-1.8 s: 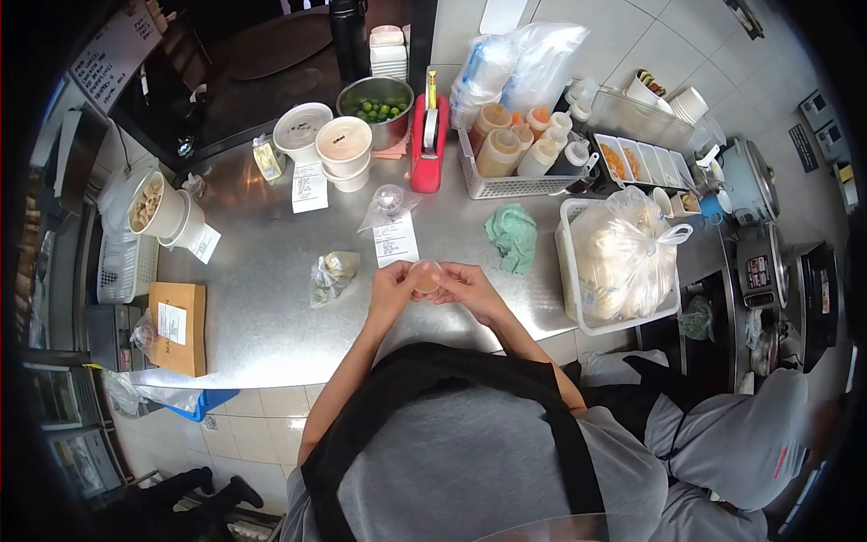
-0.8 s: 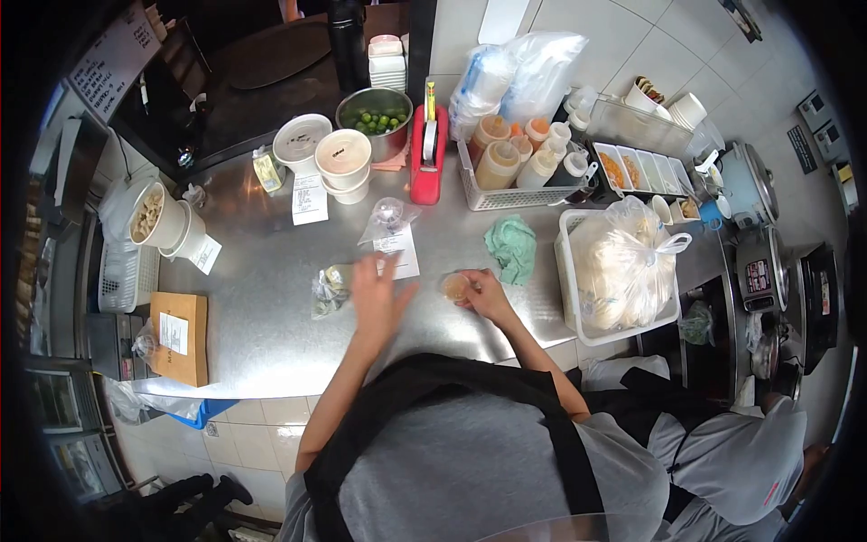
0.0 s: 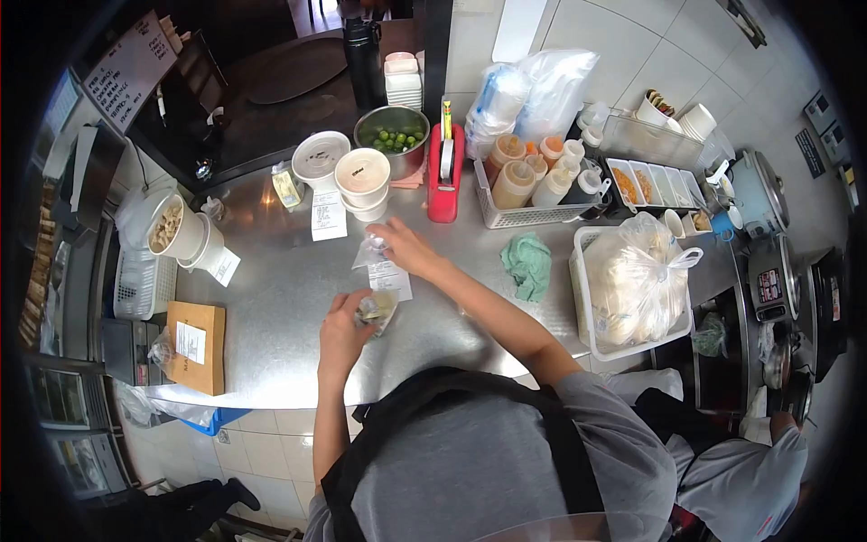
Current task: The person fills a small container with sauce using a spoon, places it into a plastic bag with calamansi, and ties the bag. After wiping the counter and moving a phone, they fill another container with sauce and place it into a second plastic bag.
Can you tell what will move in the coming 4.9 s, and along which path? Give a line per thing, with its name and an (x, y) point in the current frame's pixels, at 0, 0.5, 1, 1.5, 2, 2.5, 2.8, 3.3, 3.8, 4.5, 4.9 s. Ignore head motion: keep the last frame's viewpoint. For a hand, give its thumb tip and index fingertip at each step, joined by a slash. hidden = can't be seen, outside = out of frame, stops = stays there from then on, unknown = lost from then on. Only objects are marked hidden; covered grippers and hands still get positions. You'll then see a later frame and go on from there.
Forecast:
small lidded cup of orange sauce: (473, 305) (473, 305) (473, 305) (473, 305) (473, 305) (473, 305) (472, 303) (471, 300) (451, 311) (464, 314) (458, 298)
small plastic bag with calamansi: (375, 310) (420, 246) (416, 230) stops
clear plastic bag: hidden (499, 112) (514, 63) (422, 184) (429, 309) (424, 370) (433, 351) (428, 329) (450, 308) (468, 303) (458, 289)
left hand: (372, 326)/(368, 294) (430, 225)/(413, 205) (428, 210)/(411, 190) (414, 166)/(398, 127) (404, 332)/(417, 322) (383, 407)/(405, 391) (412, 341)/(404, 344) (403, 337)/(411, 317) (447, 326)/(456, 296) (463, 324)/(457, 300) (468, 312)/(452, 288)
right hand: (388, 253)/(370, 229) (488, 127)/(489, 117) (532, 28)/(534, 33) (422, 310)/(400, 284) (460, 271)/(445, 283) (478, 348)/(472, 368) (469, 346)/(485, 355) (477, 291)/(476, 287) (458, 305)/(457, 298) (480, 291)/(478, 284) (468, 279)/(457, 268)

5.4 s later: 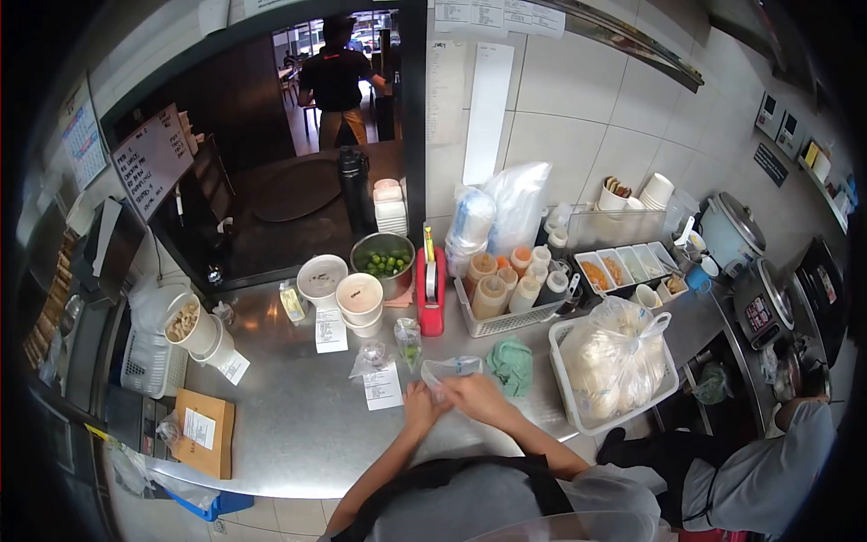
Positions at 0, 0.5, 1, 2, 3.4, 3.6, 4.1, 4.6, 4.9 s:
small lidded cup of orange sauce: (439, 394) hidden hidden hidden hidden hidden hidden (454, 376) hidden
clear plastic bag: (447, 375) (442, 384) (456, 383) (452, 398) (471, 380) (470, 368) (465, 373) (465, 366) (468, 362)
left hand: (451, 405)/(435, 386) (464, 401)/(455, 376) (464, 395)/(463, 383) (465, 399)/(462, 387) (457, 378)/(458, 368) (459, 378)/(460, 372) (457, 382)/(465, 379) (444, 363)/(451, 362) (445, 371)/(453, 372)
right hand: (444, 390)/(446, 385) (441, 400)/(438, 379) (434, 385)/(432, 371) (454, 417)/(462, 399) (483, 374)/(470, 373) (460, 388)/(462, 376) (462, 386)/(471, 375) (490, 372)/(494, 368) (462, 385)/(466, 378)

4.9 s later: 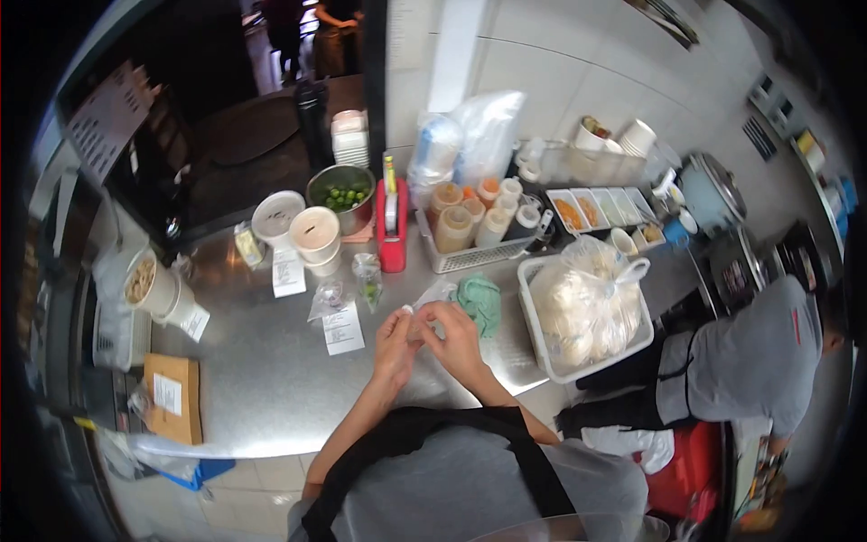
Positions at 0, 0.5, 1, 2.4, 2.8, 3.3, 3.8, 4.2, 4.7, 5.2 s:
small lidded cup of orange sauce: hidden hidden hidden (445, 329) (431, 306) (434, 304) (443, 310) stops
clear plastic bag: (428, 299) (448, 301) (462, 316) (445, 326) (431, 305) (434, 302) (443, 309) stops
small clear plastic sauce cup: hidden hidden hidden hidden hidden (545, 142) (549, 154) (540, 186) (538, 190) (542, 195)
left hand: (405, 310)/(413, 311) (429, 321)/(434, 318) (443, 323)/(449, 318) (436, 319)/(438, 321) (429, 308)/(427, 288) (434, 309)/(436, 290) (550, 187)/(547, 165) (549, 197)/(539, 183) (550, 201)/(538, 176) (549, 208)/(544, 181)
right hand: (422, 325)/(426, 318) (442, 326)/(455, 314) (457, 338)/(466, 321) (535, 151)/(535, 149) (536, 152)/(541, 139) (541, 139)/(547, 126) (554, 163)/(544, 146) (551, 201)/(553, 197) (552, 215)/(554, 209) (557, 222)/(557, 217)

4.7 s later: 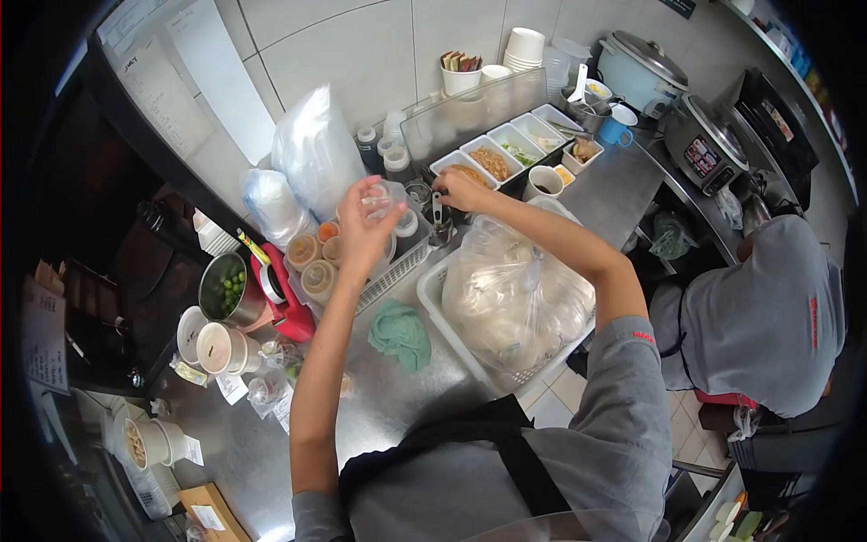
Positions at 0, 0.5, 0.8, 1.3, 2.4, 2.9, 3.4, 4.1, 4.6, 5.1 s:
small clear plastic sauce cup: (383, 201) (394, 200) (402, 197) (397, 197) (405, 188) (404, 188) (404, 196) (412, 182) (401, 192) (408, 192)
small white-handled spoon: (436, 207) (433, 213) (434, 212) (437, 210) (443, 201) (446, 195) (453, 171) (428, 164) (443, 181) (436, 211)
left hand: (402, 207)/(378, 181) (411, 212)/(390, 181) (418, 207)/(401, 174) (411, 208)/(397, 176) (418, 205)/(397, 173) (416, 206)/(395, 177) (410, 211)/(373, 154) (423, 197)/(367, 143) (409, 209)/(358, 154) (418, 208)/(367, 151)
right hand: (440, 196)/(439, 189) (442, 209)/(439, 204) (440, 210)/(437, 205) (441, 199)/(437, 195) (452, 187)/(448, 186) (458, 184)/(454, 181) (466, 160)/(465, 157) (446, 149)/(444, 143) (453, 163)/(452, 158) (438, 203)/(435, 201)

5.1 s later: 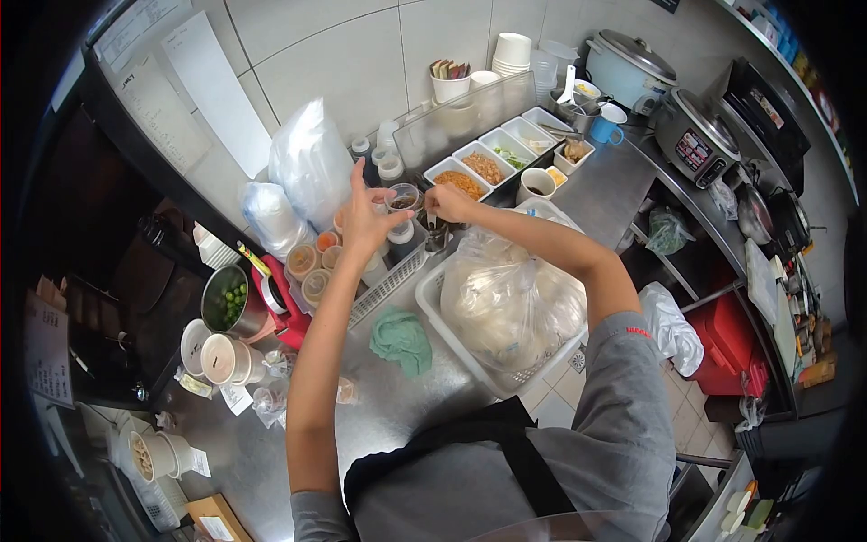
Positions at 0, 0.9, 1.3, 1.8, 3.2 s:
small clear plastic sauce cup: (402, 199) (406, 200) (406, 199) (414, 190) (370, 278)
small white-handled spoon: (431, 217) (444, 196) (448, 192) (430, 151) (435, 212)
left hand: (412, 214)/(361, 161) (414, 216)/(366, 160) (412, 214)/(366, 158) (419, 205)/(374, 149) (385, 297)/(311, 237)
right hand: (432, 209)/(430, 207) (451, 185)/(448, 182) (456, 183)/(455, 182) (443, 135)/(442, 135) (436, 198)/(437, 195)

